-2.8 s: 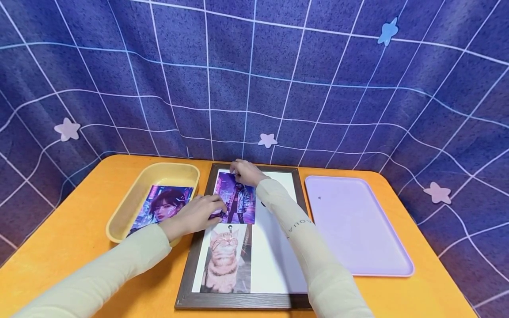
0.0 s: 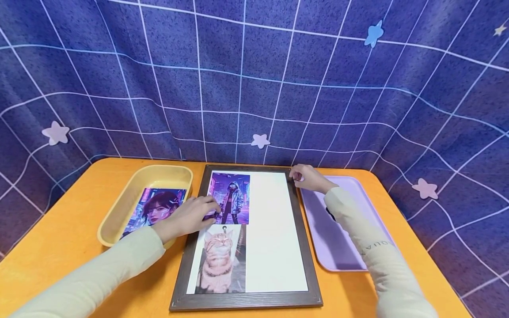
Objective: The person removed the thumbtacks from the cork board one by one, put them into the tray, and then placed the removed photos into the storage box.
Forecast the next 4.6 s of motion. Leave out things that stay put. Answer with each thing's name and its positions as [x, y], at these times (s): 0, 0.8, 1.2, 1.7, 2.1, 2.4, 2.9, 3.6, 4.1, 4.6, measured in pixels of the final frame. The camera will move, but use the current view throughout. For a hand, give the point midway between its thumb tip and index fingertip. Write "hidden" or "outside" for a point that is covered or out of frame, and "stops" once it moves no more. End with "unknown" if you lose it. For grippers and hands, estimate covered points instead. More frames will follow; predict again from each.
small dark thumbtack: [293, 179] [309, 185] [310, 187] stops
right hand: [288, 179] [304, 186] [305, 187] [305, 187] [306, 185] [304, 180] [288, 178] [264, 180] [250, 179] [243, 178]

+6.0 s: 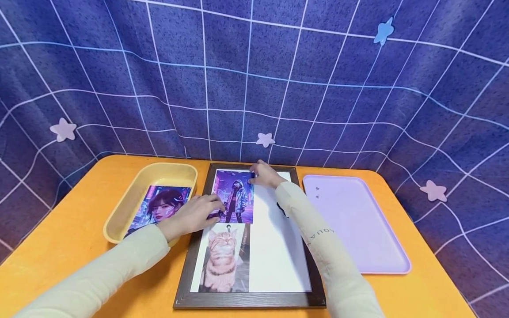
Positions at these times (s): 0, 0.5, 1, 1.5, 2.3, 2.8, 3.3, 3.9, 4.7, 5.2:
left hand: [217, 216] [217, 216] [217, 216] [218, 214] [204, 198] [176, 186] [148, 181] [127, 184] [120, 192] [120, 194]

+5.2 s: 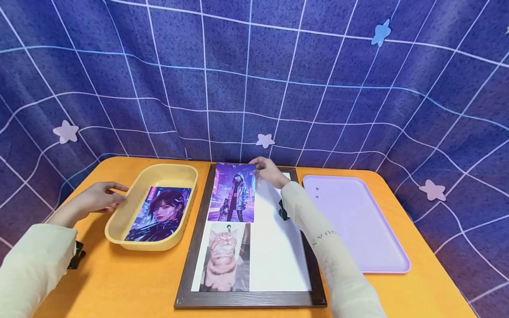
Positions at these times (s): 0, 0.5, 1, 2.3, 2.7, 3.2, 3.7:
purple photo of a hooded figure: [233, 192] [233, 188] [232, 184] [190, 194] [174, 195] [162, 196] [161, 198]
right hand: [247, 170] [248, 167] [248, 162] [207, 165] [196, 167] [185, 170] [183, 171]

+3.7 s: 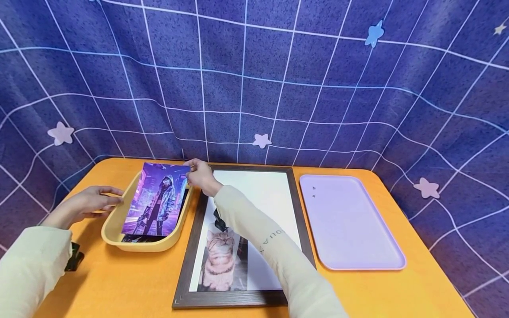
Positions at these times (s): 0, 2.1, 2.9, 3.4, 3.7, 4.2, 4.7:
purple photo of a hooded figure: [158, 199] [159, 211] stops
right hand: [180, 172] [187, 177] [206, 192] [218, 206] [222, 211] [223, 219] [222, 224]

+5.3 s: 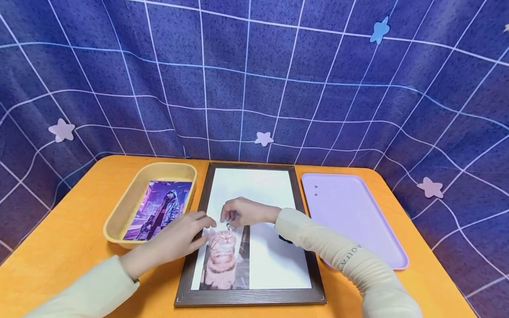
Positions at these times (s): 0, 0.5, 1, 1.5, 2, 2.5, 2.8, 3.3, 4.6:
left hand: [207, 231] [215, 246] [215, 252] [213, 254] stops

